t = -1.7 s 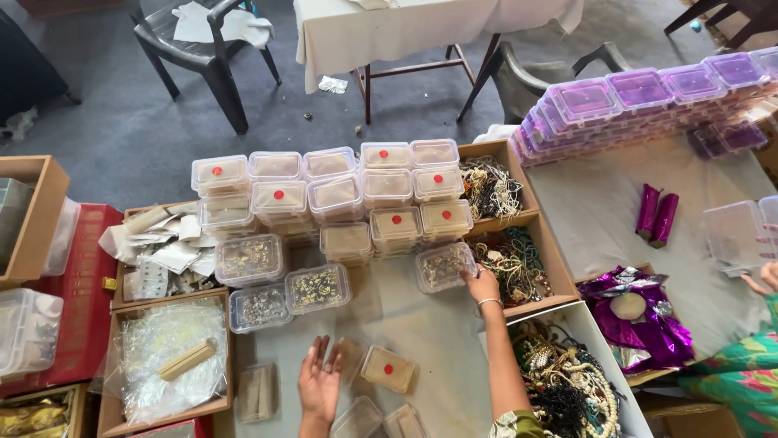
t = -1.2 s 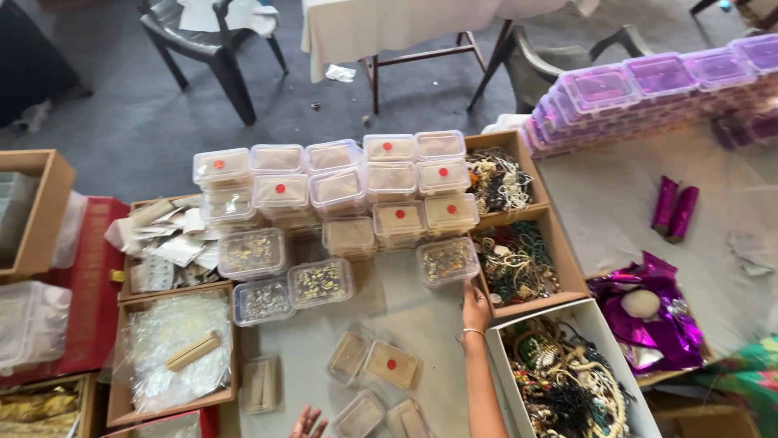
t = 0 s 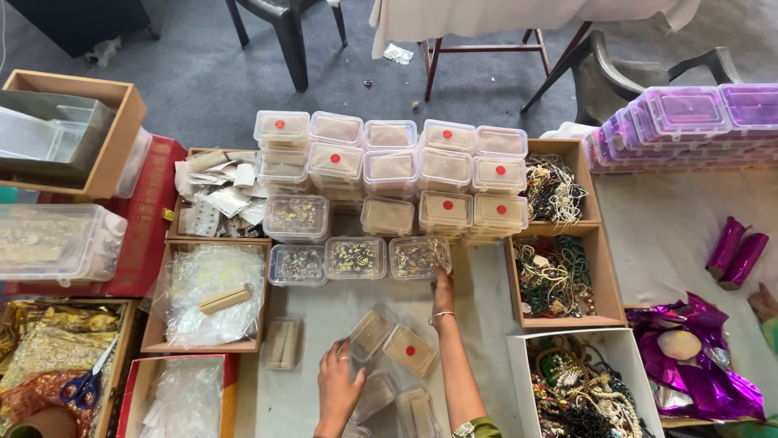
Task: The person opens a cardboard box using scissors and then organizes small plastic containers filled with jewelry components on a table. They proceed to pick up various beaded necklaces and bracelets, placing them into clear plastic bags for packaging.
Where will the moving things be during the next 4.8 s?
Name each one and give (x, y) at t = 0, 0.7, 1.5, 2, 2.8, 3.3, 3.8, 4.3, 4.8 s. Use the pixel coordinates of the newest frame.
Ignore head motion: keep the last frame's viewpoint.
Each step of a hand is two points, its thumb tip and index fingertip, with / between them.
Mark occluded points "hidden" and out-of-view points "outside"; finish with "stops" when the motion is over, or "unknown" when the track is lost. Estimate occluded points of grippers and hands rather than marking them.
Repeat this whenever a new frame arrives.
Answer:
small plastic container with red sticker: (411, 352) (403, 354) (382, 213) (392, 206) stops
small clear container with beige contents: (371, 332) (371, 332) (373, 331) (357, 335) (476, 211) (504, 208) stops
small clear container with beige contents: (374, 395) (374, 395) (374, 395) (374, 395) (374, 395) (374, 395) (379, 395) (367, 396) (355, 394)
small plastic container with red sticker: (417, 414) (417, 414) (417, 414) (417, 414) (417, 414) (417, 414) (427, 406) (448, 213) (449, 211)
left hand: (362, 370)/(345, 339) (349, 201)/(355, 199) (361, 334)/(358, 326) (358, 402)/(362, 372) (347, 393)/(351, 371) (374, 411)/(360, 369) (373, 413)/(361, 379) (360, 416)/(346, 387) (357, 405)/(334, 367)
right hand: (439, 265)/(447, 261) (401, 377)/(411, 341) (382, 235)/(389, 201) (368, 341)/(330, 335) (496, 236)/(483, 212) (427, 320)/(444, 289) (414, 422)/(437, 378) (458, 236)/(485, 210) (373, 402)/(338, 384)

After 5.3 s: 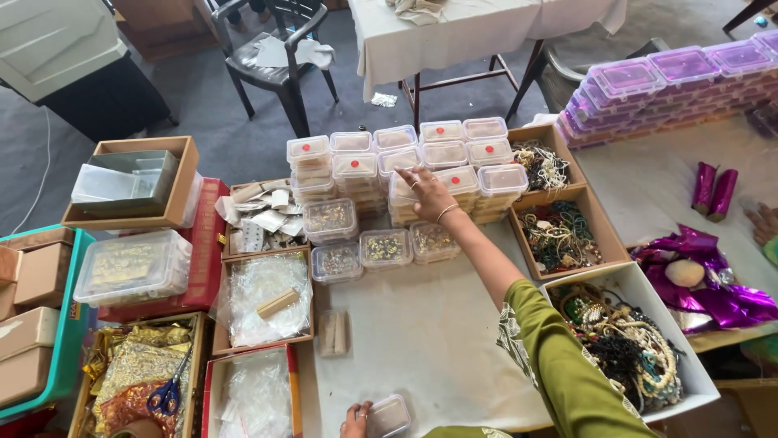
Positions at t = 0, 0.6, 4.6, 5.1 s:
small clear container with beige contents: (389, 416) (352, 329) hidden hidden
left hand: (373, 426)/(373, 393) (370, 340)/(331, 319) unknown
right hand: (418, 203)/(397, 165) (371, 340)/(335, 318) unknown

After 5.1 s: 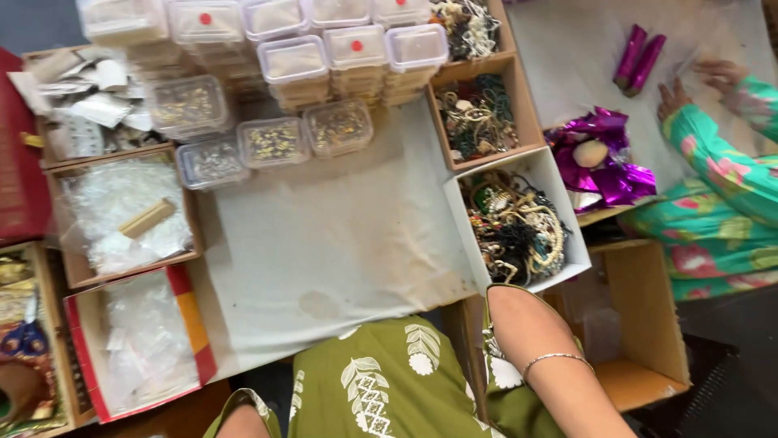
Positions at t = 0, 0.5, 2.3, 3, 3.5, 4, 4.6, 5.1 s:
bunch of black beaded necklaces: (515, 249) (515, 249) (451, 198) (500, 229) (518, 245) (557, 221) (507, 238) (349, 255)

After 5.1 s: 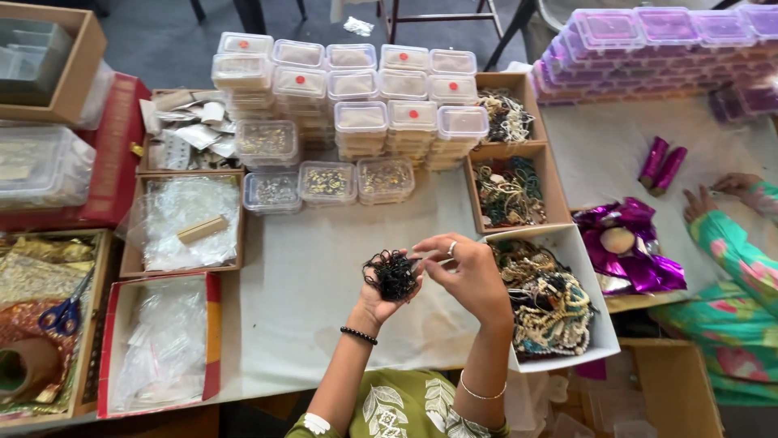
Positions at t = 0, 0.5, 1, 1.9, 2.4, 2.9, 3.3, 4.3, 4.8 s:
bunch of black beaded necklaces: (391, 275) (385, 270) (373, 275) (373, 280) (357, 269) (390, 252) (368, 261) (394, 266) (382, 277)
left hand: (386, 255)/(402, 252) (374, 255)/(384, 254) (371, 261)/(369, 266) (376, 263)/(383, 249) (341, 255)/(344, 237) (368, 248)/(380, 234) (348, 263)/(365, 250) (376, 252)/(389, 251) (308, 257)/(303, 256)
right hand: (425, 261)/(418, 246) (394, 259)/(383, 252) (386, 270)/(377, 265) (412, 253)/(404, 262) (459, 216)/(468, 194) (416, 273)/(412, 233) (401, 259)/(401, 250) (395, 238)/(378, 242) (381, 257)/(371, 256)

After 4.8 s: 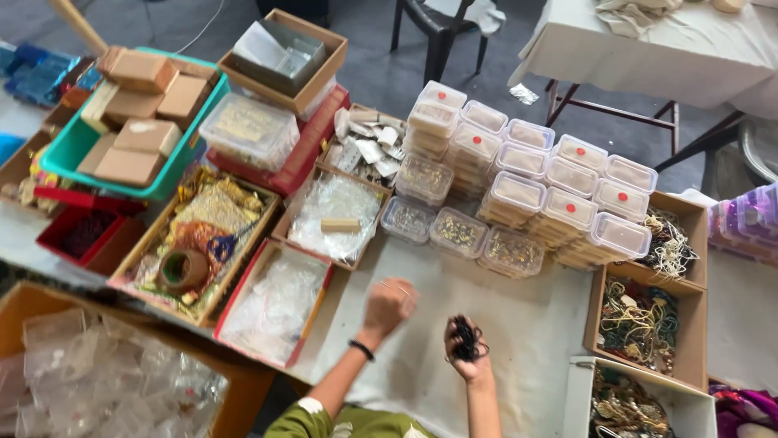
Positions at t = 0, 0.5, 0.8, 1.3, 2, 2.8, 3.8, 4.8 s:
bunch of black beaded necklaces: (464, 341) (458, 376) (452, 379) (427, 366) (462, 374) (493, 376) (438, 335) (444, 331)
small clear plastic bag: hidden (335, 201) (329, 186) (404, 303) (443, 310) (434, 320) (431, 322) (442, 334)
left hand: (412, 292)/(407, 289) (337, 193)/(330, 181) (321, 166)/(324, 169) (405, 269)/(406, 270) (455, 362)/(450, 340) (449, 346)/(449, 337) (460, 357)/(462, 349) (430, 348)/(432, 343)
right hand: (471, 321)/(462, 315) (466, 355)/(459, 352) (455, 358)/(451, 351) (434, 329)/(410, 324) (463, 340)/(462, 349) (509, 354)/(502, 350) (430, 371)/(436, 350) (482, 355)/(467, 338)

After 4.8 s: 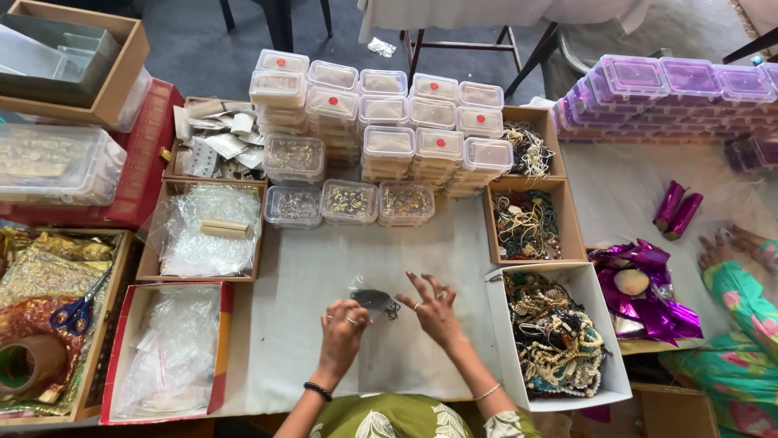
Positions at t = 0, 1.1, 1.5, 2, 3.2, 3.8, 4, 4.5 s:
bunch of black beaded necklaces: (373, 301) (390, 318) (401, 316) (400, 324) (383, 285) (380, 287) (378, 288) (374, 290)
small clear plastic bag: (372, 304) (398, 311) (404, 307) (400, 303) (385, 306) (381, 299) stops
left hand: (366, 322)/(365, 317) (387, 324)/(384, 317) (395, 326)/(399, 317) (379, 327)/(388, 308) (360, 310)/(363, 302) (358, 318)/(355, 318) (356, 319)/(352, 312) (354, 329)/(358, 319)
right hand: (416, 307)/(397, 297) (438, 296)/(455, 272) (415, 328)/(414, 310) (413, 327)/(412, 322) (413, 320)/(408, 315) (407, 310)/(409, 306) (401, 309)/(407, 303) (405, 318)/(402, 315)

